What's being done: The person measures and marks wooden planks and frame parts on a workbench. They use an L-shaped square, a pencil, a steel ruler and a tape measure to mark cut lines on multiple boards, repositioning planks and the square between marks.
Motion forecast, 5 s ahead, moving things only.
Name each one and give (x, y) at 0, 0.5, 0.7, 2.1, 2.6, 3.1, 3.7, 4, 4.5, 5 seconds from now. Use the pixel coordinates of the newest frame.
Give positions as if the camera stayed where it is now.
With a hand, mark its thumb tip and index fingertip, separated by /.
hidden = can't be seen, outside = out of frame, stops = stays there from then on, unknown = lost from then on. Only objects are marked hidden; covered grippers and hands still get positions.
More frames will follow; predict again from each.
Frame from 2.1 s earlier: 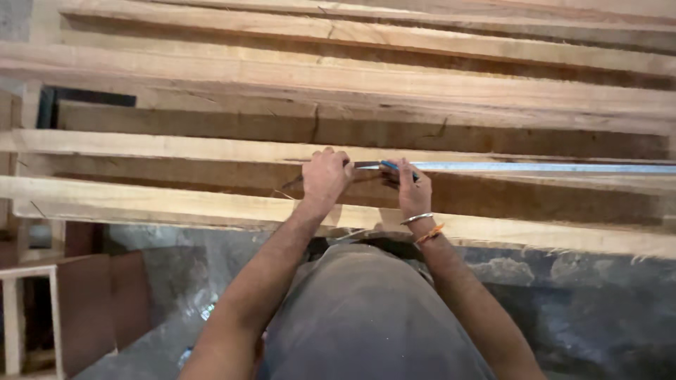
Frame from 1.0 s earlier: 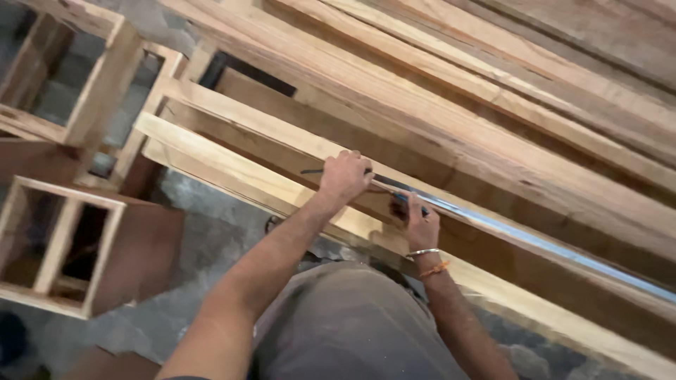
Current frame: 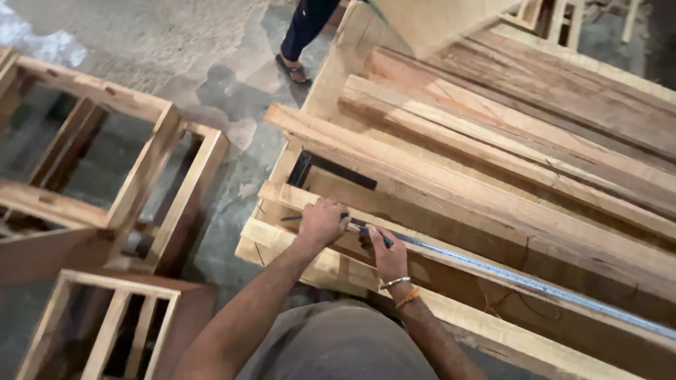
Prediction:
blue and white tape measure: (338, 217) (297, 199) (291, 198) (282, 201) stops
blue pencil: (375, 235) (340, 224) (332, 224) (319, 218) stops
left hand: (349, 220)/(345, 216) (306, 204)/(304, 199) (299, 203)/(298, 198) (288, 202)/(286, 200) stops
right hand: (373, 231)/(367, 226) (335, 217)/(333, 214) (329, 220)/(328, 215) (308, 210)/(310, 209) stops

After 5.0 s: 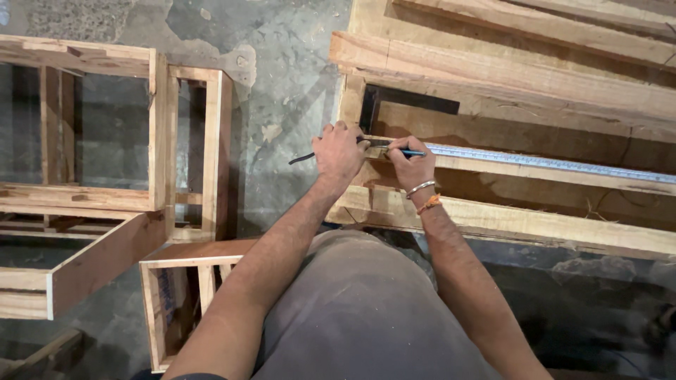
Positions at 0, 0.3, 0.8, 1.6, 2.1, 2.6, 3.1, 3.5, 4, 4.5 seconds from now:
blue and white tape measure: (354, 140) (354, 140) (356, 141) (443, 166) (478, 168) (486, 171) (498, 172) (496, 105) stops
blue pencil: (408, 152) (408, 150) (424, 172) (472, 185) (495, 195) (509, 186) (533, 171) (516, 145) (439, 155) (425, 164)
black L-shaped try square: (397, 96) (397, 96) (397, 96) (397, 96) (397, 96) (397, 96) (397, 96) (398, 98) (392, 101) (367, 113)
left hand: (367, 146)/(360, 139) (366, 145)/(360, 139) (369, 149)/(365, 143) (475, 166)/(447, 169) (514, 171)/(483, 162) (526, 168)/(499, 165) (516, 164)/(508, 159) (383, 112)/(369, 103) (369, 106)/(355, 98) (335, 113)/(323, 105)
right hand: (392, 146)/(393, 147) (393, 145)/(394, 144) (412, 162)/(404, 162) (467, 170)/(461, 164) (494, 179)/(488, 171) (509, 169)/(496, 165) (532, 148)/(524, 147) (512, 125)/(519, 119) (430, 141)/(432, 137) (416, 151)/(422, 144)

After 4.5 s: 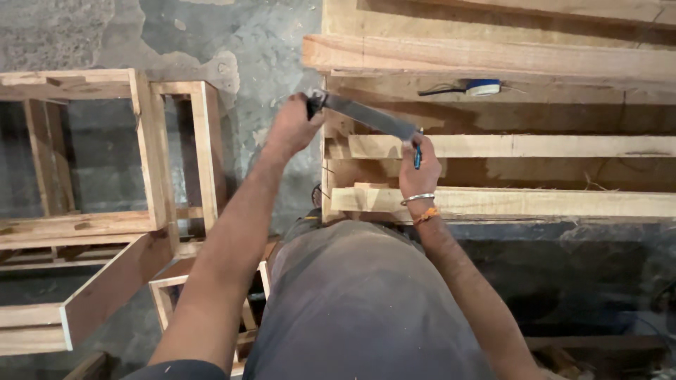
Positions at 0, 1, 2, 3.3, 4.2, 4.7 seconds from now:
blue pencil: (417, 155) (455, 83) (395, 99) (338, 106) (308, 107) (302, 119)
black L-shaped try square: (354, 110) (396, 93) (352, 132) (316, 129) (316, 143) (319, 148)
long pale wooden plank: (507, 146) (507, 146) (499, 140) (409, 149) stops
left hand: (321, 114)/(308, 107) (335, 155)/(329, 143) (289, 153)/(285, 121) (310, 151)/(311, 155) stops
right hand: (407, 143)/(412, 135) (435, 81)/(434, 79) (373, 105)/(370, 102) (322, 112)/(315, 104) (303, 117)/(304, 109) (299, 128)/(302, 122)

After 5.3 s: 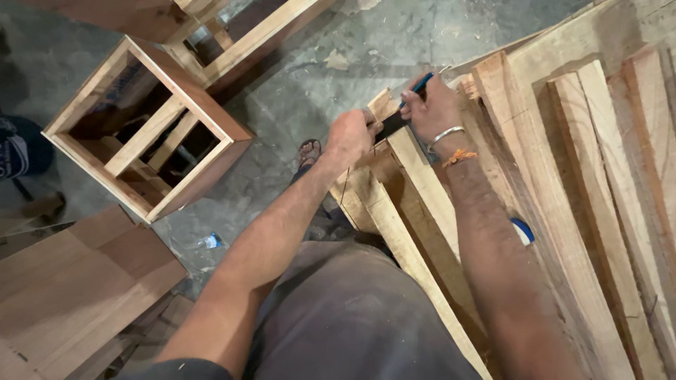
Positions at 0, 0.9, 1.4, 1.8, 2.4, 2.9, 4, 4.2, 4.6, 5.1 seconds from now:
blue pencil: (417, 88) (403, 99) (421, 87) (399, 96) (448, 100) (486, 220) (469, 291) (470, 308) (467, 322) (448, 345)
black L-shaped try square: (392, 125) (384, 130) (393, 121) (384, 128) (401, 112) (463, 174) (479, 180) stops
long pale wooden plank: (446, 216) (446, 216) (446, 216) (446, 216) (446, 216) (446, 216) (446, 216) (493, 301) (505, 336) (489, 364)
left hand: (380, 127)/(375, 126) (377, 125)/(374, 123) (381, 123)/(375, 122) (378, 125)/(374, 123) (380, 122)/(371, 126) (448, 171)/(444, 165) (426, 142)/(432, 129) (394, 174)/(418, 153) (385, 189)/(406, 168) (373, 193)/(398, 182)
right hand: (405, 90)/(410, 88) (390, 100)/(401, 105) (406, 87)/(417, 85) (385, 100)/(397, 99) (438, 98)/(444, 96) (484, 206)/(489, 204) (476, 281)/(481, 278) (482, 300)/(474, 293) (493, 321)/(483, 312) (470, 337)/(462, 333)

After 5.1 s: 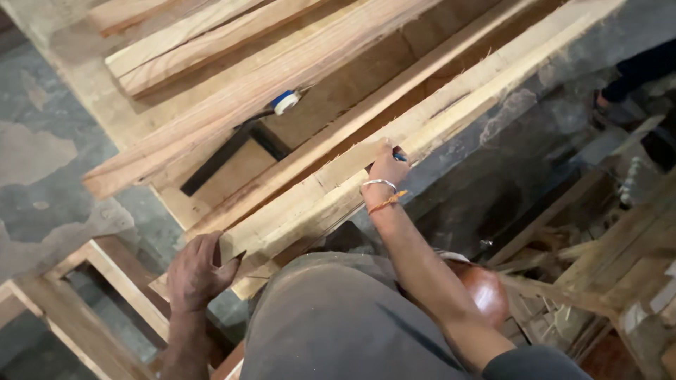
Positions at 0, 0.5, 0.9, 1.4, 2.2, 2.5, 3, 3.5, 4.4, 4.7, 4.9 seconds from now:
blue pencil: (400, 156) (428, 160) (426, 157) (438, 146) (341, 120) (309, 125) (331, 108) (335, 107) (349, 107) (358, 120) (358, 127)
long pale wooden plank: (391, 137) (427, 138) (430, 133) (424, 138) (396, 148) (396, 148) (396, 148) (396, 148) (396, 148) (396, 148) hidden
long pale wooden plank: (359, 112) (359, 112) (359, 112) (359, 112) (359, 112) (363, 110) (373, 103) (378, 101) (427, 83) (434, 101) (437, 113)
left hand: (238, 257)/(223, 236) (283, 264)/(269, 240) (286, 256)/(271, 233) (279, 252)/(271, 224) (267, 230)/(256, 222) (218, 235)/(198, 218) (221, 235)/(201, 217) (217, 235)/(207, 219) (222, 248)/(192, 225) (223, 264)/(198, 239) (219, 280)/(190, 254)
right hand: (389, 137)/(389, 141) (424, 142)/(425, 147) (419, 142)/(426, 148) (383, 133)/(437, 136) (335, 143)/(339, 128) (309, 155)/(304, 132) (348, 135)/(333, 121) (354, 130)/(344, 119) (373, 138)/(350, 121) (380, 149)/(364, 134) (382, 159)/(366, 143)

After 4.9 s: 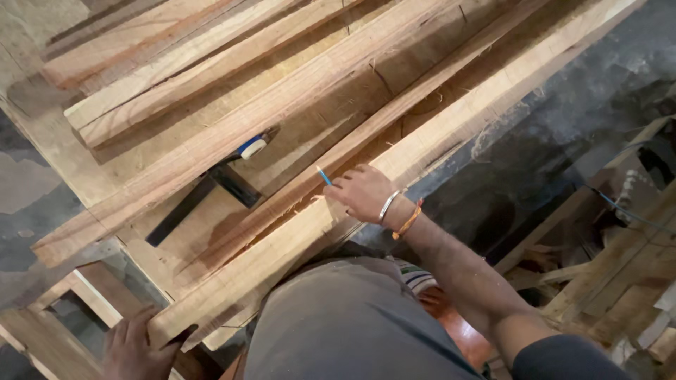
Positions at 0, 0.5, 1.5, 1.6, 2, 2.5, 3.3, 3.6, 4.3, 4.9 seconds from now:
blue and white tape measure: (251, 147) (251, 147) (251, 147) (251, 147) (251, 147) (251, 147) (257, 163) (272, 206) (360, 241) (427, 169)
blue pencil: (324, 176) (326, 199) (474, 150) (464, 148) (465, 148) (352, 125) (273, 139) (293, 178) (379, 199) hidden
long pale wooden plank: (407, 158) (414, 166) (417, 160) (416, 161) (415, 160) (382, 189) (389, 165) stops
left hand: (184, 334)/(153, 310) (203, 350)/(176, 324) (197, 345)/(180, 320) (196, 344)/(178, 321) (194, 353)/(179, 320) (228, 328)/(197, 305) (261, 198)/(250, 192) (269, 191)/(273, 183) (386, 248)/(362, 223) (442, 166)/(434, 157)
right hand: (350, 209)/(332, 193) (350, 231)/(332, 215) (427, 133)/(484, 140) (425, 136)/(473, 139) (423, 136)/(460, 135) (341, 121)/(347, 118) (248, 170)/(266, 158) (288, 217)/(282, 188) (371, 226)/(373, 222) (571, 67)/(563, 73)

